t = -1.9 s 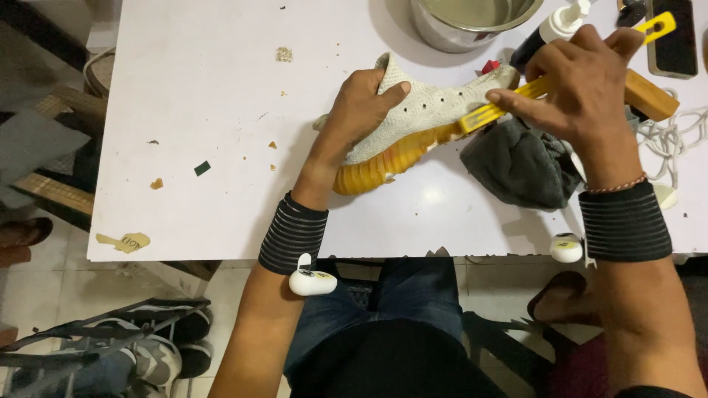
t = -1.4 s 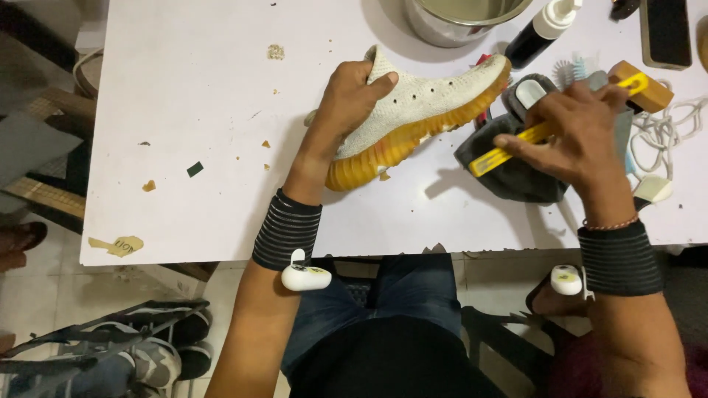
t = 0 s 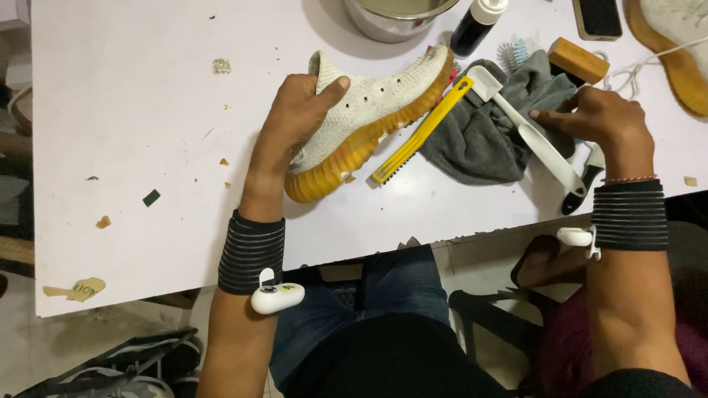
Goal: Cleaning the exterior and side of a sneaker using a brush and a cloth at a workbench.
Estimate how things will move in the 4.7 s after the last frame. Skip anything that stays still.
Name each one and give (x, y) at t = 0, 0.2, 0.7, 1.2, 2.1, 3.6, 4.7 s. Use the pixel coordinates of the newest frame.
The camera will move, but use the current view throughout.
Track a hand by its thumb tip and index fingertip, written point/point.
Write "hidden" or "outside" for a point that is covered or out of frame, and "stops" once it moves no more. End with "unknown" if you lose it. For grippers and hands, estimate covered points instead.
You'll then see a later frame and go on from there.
white knit sneaker with amber sole: (363, 124) (365, 121) (378, 132) (384, 137) (335, 130) (318, 124) (334, 109)
grey microfiber cloth: (544, 88) (541, 89) (546, 85) (572, 69) (369, 84) (341, 90) (358, 60)
left hand: (348, 79)/(305, 97) (350, 80)/(307, 98) (354, 114)/(324, 131) (378, 165)/(339, 144) (328, 127)/(276, 127) (304, 93)/(292, 115) (305, 95)/(271, 126)
right hand: (531, 114)/(568, 130) (540, 114)/(559, 123) (579, 86)/(590, 92) (633, 38)/(617, 31) (382, 109)/(405, 78) (358, 107)/(358, 98) (377, 79)/(391, 50)

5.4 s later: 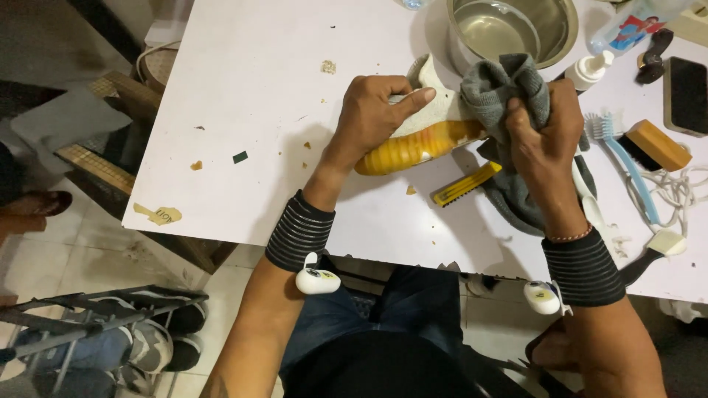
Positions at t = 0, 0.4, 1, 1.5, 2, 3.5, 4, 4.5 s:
white knit sneaker with amber sole: (440, 122) (402, 147) (434, 101) (435, 104) (440, 104) (428, 130) (402, 144) (392, 149)
grey microfiber cloth: (503, 94) (454, 124) (411, 135) (407, 138) (406, 148) (480, 116) (444, 127) (429, 134)
left hand: (432, 92)/(397, 119) (429, 86)/(384, 108) (426, 88)/(384, 116) (422, 95)/(377, 119) (423, 97)/(377, 119) (422, 94)/(374, 115) (422, 95)/(377, 115) (414, 97)/(372, 119)
right hand: (521, 101)/(533, 112) (453, 138)/(468, 116) (404, 154)/(417, 107) (401, 146)/(412, 128) (397, 154)/(411, 133) (471, 116)/(488, 106) (443, 134)/(459, 107) (424, 144)/(442, 112)

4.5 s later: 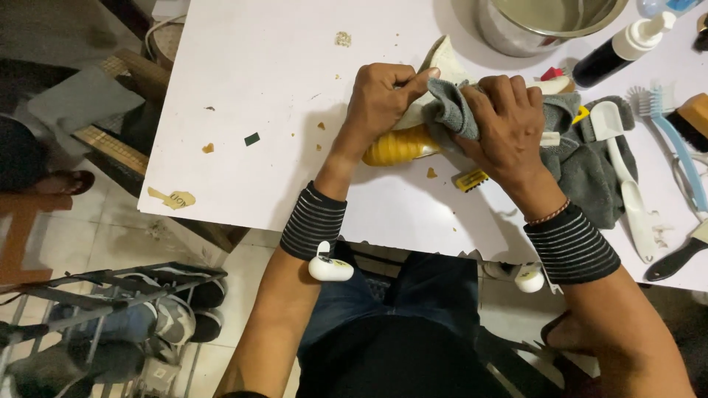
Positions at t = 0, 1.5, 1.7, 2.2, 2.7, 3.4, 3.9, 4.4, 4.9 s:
white knit sneaker with amber sole: (412, 130) (409, 135) (437, 82) (471, 90) (485, 95) (473, 91) stops
grey microfiber cloth: (451, 113) (463, 113) (449, 123) (414, 151) (432, 129) (399, 158) (408, 149) stops
right hand: (446, 124)/(467, 88) (452, 109)/(456, 94) (435, 136)/(441, 100) (396, 165)/(417, 121) (410, 144)/(421, 110) (378, 174)/(392, 130) (392, 164)/(408, 124) (393, 158)/(415, 122) (393, 157)/(413, 123)

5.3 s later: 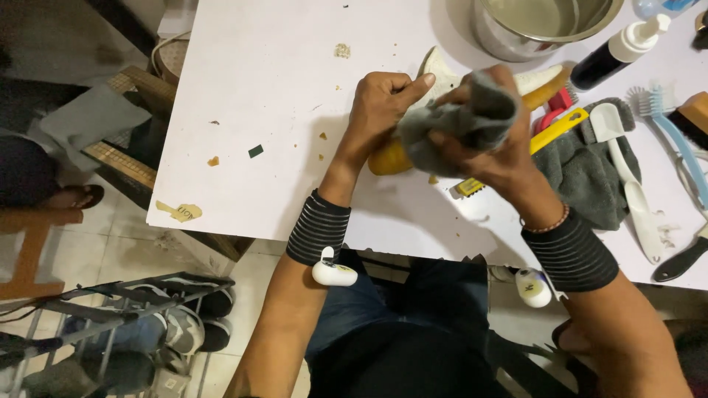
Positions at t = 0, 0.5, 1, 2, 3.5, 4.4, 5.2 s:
white knit sneaker with amber sole: (437, 94) (453, 115) (454, 119) (427, 131) (434, 76) (468, 96) (445, 119)
grey microfiber cloth: (465, 122) (556, 71) (534, 91) (466, 92) (432, 124) (397, 162) (531, 75)
left hand: (433, 78)/(386, 103) (433, 78)/(383, 101) (438, 83)/(387, 104) (437, 84)/(390, 107) (431, 85)/(388, 109) (425, 91)/(396, 122) (430, 92)/(382, 113)
right hand: (434, 134)/(447, 98) (533, 66)/(561, 46) (517, 86)/(540, 76) (453, 98)/(484, 80) (423, 135)/(440, 104) (386, 187)/(392, 142) (509, 71)/(529, 54)

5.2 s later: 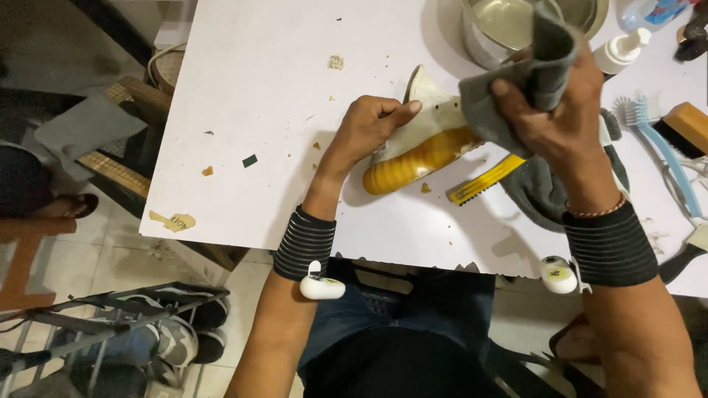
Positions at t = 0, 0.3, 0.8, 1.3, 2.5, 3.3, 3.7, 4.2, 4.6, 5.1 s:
white knit sneaker with amber sole: (437, 130) (441, 130) (444, 136) (423, 162) (436, 148) (434, 148) (413, 124) (427, 123) (443, 124) (425, 145)
grey microfiber cloth: (520, 88) (515, 84) (503, 93) (460, 107) (551, 95) (533, 93) (435, 161) (415, 180) (395, 188) (588, 82)
left hand: (422, 104)/(375, 125) (420, 105)/(374, 125) (432, 119)/(381, 127) (433, 136)/(442, 114) (408, 136)/(374, 146) (408, 133)/(360, 136) (401, 134)/(384, 150) (401, 131)/(383, 149) (401, 132)/(383, 147) (398, 128)/(373, 146)
right hand: (498, 85)/(517, 68) (501, 79)/(534, 65) (495, 93)/(517, 85) (447, 106)/(478, 98) (545, 76)/(548, 87) (516, 95)/(529, 84) (424, 173)/(428, 133) (406, 206)/(400, 156) (385, 213)/(383, 169) (557, 76)/(573, 55)

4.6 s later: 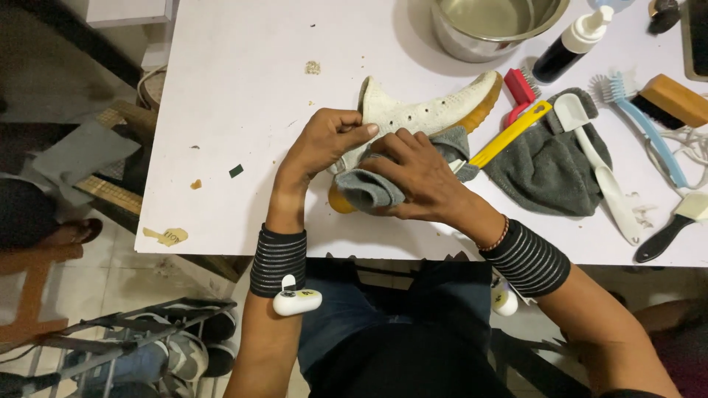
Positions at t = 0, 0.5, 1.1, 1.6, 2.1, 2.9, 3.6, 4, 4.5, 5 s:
white knit sneaker with amber sole: (418, 119) (403, 141) (381, 146) (390, 153) (400, 151) (405, 155) (404, 151) (400, 149) (386, 145) (383, 138)
grey microfiber cloth: (376, 186) (546, 65) (489, 103) (516, 127) stops
dark foam bottle with white pump: (569, 46) (569, 46) (569, 46) (569, 46) (569, 46) (572, 45) (603, 46) (468, 103) (422, 124) (425, 113)
left hand: (379, 131)/(362, 147) (374, 127)/(352, 147) (350, 133)/(322, 153) (356, 139)/(343, 150) (368, 140)/(339, 157) (356, 159)/(359, 158) (353, 156)/(359, 152) (357, 148)/(361, 148) (358, 133)/(364, 134) (349, 125)/(352, 132)
right hand: (368, 211)/(363, 168) (518, 62)/(532, 40) (479, 98)/(495, 90) (533, 71)/(546, 55) (575, 62)/(614, 16) (558, 57)/(579, 31) (571, 49)/(598, 29) (454, 126)/(468, 51) (414, 144)/(394, 96) (414, 137)/(402, 81)

